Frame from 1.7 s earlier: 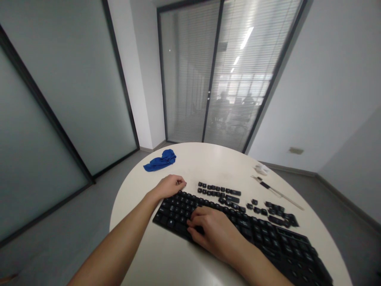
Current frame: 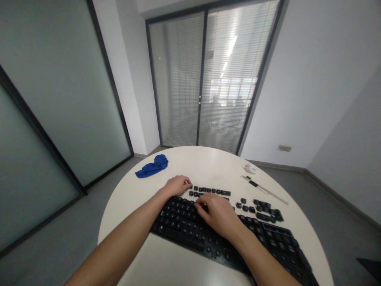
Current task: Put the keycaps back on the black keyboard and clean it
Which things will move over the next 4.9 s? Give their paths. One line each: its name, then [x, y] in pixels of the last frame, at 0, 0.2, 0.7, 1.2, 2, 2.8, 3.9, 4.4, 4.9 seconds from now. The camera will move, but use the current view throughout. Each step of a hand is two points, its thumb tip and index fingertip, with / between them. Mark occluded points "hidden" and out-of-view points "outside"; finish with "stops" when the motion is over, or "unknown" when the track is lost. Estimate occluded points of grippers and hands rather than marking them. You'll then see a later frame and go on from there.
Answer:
black keycap: [191, 186] [190, 183] [192, 193] [185, 216] [184, 221] hidden hidden hidden hidden
black keycap: [191, 193] [191, 193] [191, 193] [191, 193] [191, 193] [191, 193] [191, 193] [190, 196] [188, 204]
left hand: [191, 186]/[191, 187] [190, 182]/[190, 183] [194, 196]/[194, 198] [184, 185]/[182, 193] [181, 197]/[179, 198] [183, 196]/[180, 196] [190, 193]/[190, 193] [189, 197]/[190, 198] [187, 202]/[188, 203]
right hand: [198, 204]/[196, 207] [201, 198]/[198, 198] [195, 202]/[192, 196] [185, 220]/[186, 220] [187, 224]/[184, 228] [188, 225]/[186, 230] [188, 227]/[185, 228] [195, 204]/[188, 196] [191, 210]/[187, 202]

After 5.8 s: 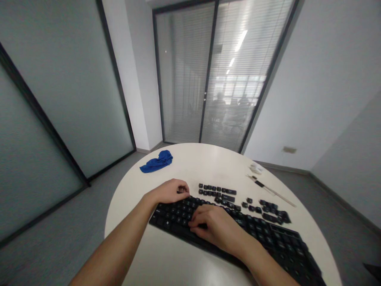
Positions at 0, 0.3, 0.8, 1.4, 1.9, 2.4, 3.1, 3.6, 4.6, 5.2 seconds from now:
black keycap: [201, 186] [201, 186] [201, 186] [201, 186] [200, 184] [194, 202] [194, 217] [195, 218] hidden hidden
left hand: [188, 195]/[189, 195] [188, 195]/[189, 195] [188, 197]/[189, 195] [187, 199]/[190, 196] [188, 199]/[189, 197] [188, 199]/[189, 197] [188, 199]/[189, 196] [188, 199]/[189, 197] [192, 191]/[191, 193] [200, 192]/[199, 191]
right hand: [192, 229]/[188, 231] [196, 229]/[191, 235] [198, 227]/[191, 235] [202, 200]/[197, 202] [202, 183]/[200, 184] [197, 204]/[194, 202] [198, 221]/[195, 222] [197, 223]/[195, 222] [200, 223]/[198, 227] [201, 226]/[199, 228]

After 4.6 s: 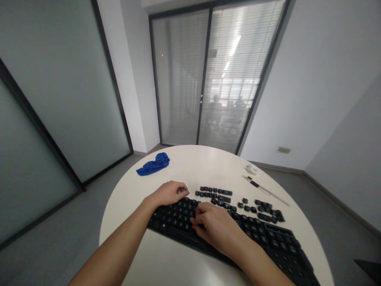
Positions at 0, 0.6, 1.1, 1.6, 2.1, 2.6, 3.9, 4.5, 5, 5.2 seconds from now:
black keycap: [198, 193] [198, 193] [198, 193] [197, 204] [197, 218] [197, 222] [193, 231] [194, 232] hidden hidden
left hand: [188, 193]/[188, 194] [197, 193]/[196, 192] [199, 194]/[197, 193] [195, 205]/[196, 205] [195, 223]/[197, 219] [194, 231]/[197, 228] [194, 234]/[193, 232] [188, 232]/[194, 223] [191, 228]/[198, 213] [190, 226]/[197, 209]
right hand: [196, 224]/[195, 229] [198, 228]/[196, 230] [198, 231]/[195, 230] [203, 220]/[201, 215] [200, 225]/[199, 219] [204, 222]/[202, 218] [197, 235]/[194, 232] [200, 234]/[197, 237] [201, 237]/[199, 239] [202, 238]/[199, 241]

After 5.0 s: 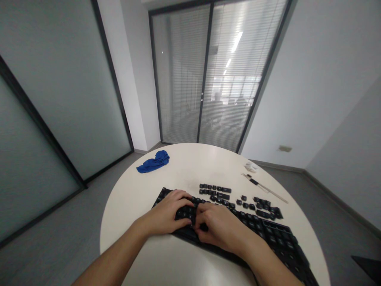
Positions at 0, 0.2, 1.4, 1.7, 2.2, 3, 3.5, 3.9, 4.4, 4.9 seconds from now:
black keycap: [201, 186] [201, 186] [199, 184] [199, 213] [196, 220] [195, 219] [197, 220] [196, 218] [196, 218] hidden
left hand: [190, 223]/[197, 209] [189, 221]/[196, 205] [189, 225]/[193, 198] stops
right hand: [200, 232]/[197, 235] [200, 233]/[198, 236] [200, 185]/[198, 182] [202, 216]/[199, 211] [199, 224]/[198, 220] [198, 223]/[197, 223] [201, 222]/[197, 222] [199, 222]/[197, 222] [200, 221]/[196, 222] [202, 218]/[198, 215]

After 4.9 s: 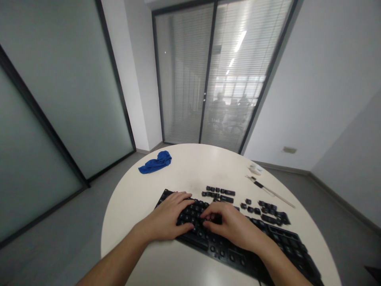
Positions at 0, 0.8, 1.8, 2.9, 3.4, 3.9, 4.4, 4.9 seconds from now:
black keycap: [208, 188] [208, 188] [208, 188] [208, 188] [208, 188] [207, 187] [202, 197] [204, 228]
right hand: [206, 222]/[201, 219] [201, 225]/[196, 226] [201, 227]/[195, 226] [202, 228]/[202, 227] [207, 212]/[203, 214] [210, 187]/[207, 186] [205, 198]/[201, 197] [209, 231]/[202, 230]

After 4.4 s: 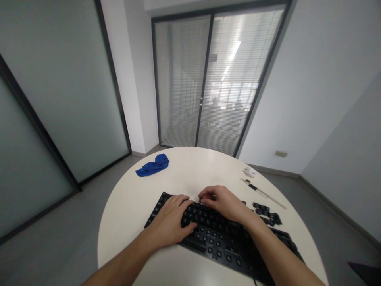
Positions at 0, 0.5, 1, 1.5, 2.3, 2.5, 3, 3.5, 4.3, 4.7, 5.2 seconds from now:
black keycap: [200, 199] [202, 229] [204, 226] [202, 227] [201, 227] [202, 227] [202, 226] [202, 226] [202, 226] [203, 225] [205, 225]
left hand: [192, 226]/[196, 203] [192, 224]/[196, 204] [192, 225]/[196, 204] [193, 225]/[196, 203] [192, 225]/[195, 204] [193, 225]/[195, 203] [193, 225]/[195, 204] [193, 225]/[196, 204] [193, 225]/[196, 204] [196, 225]/[201, 212] [201, 227]/[204, 225]
right hand: [202, 200]/[199, 199] [206, 232]/[199, 231] [211, 231]/[205, 229] [207, 230]/[202, 231] [205, 229]/[201, 232] [207, 229]/[202, 233] [208, 229]/[201, 229] [208, 230]/[200, 228] [207, 228]/[201, 232] [207, 230]/[200, 227] [206, 229]/[205, 232]

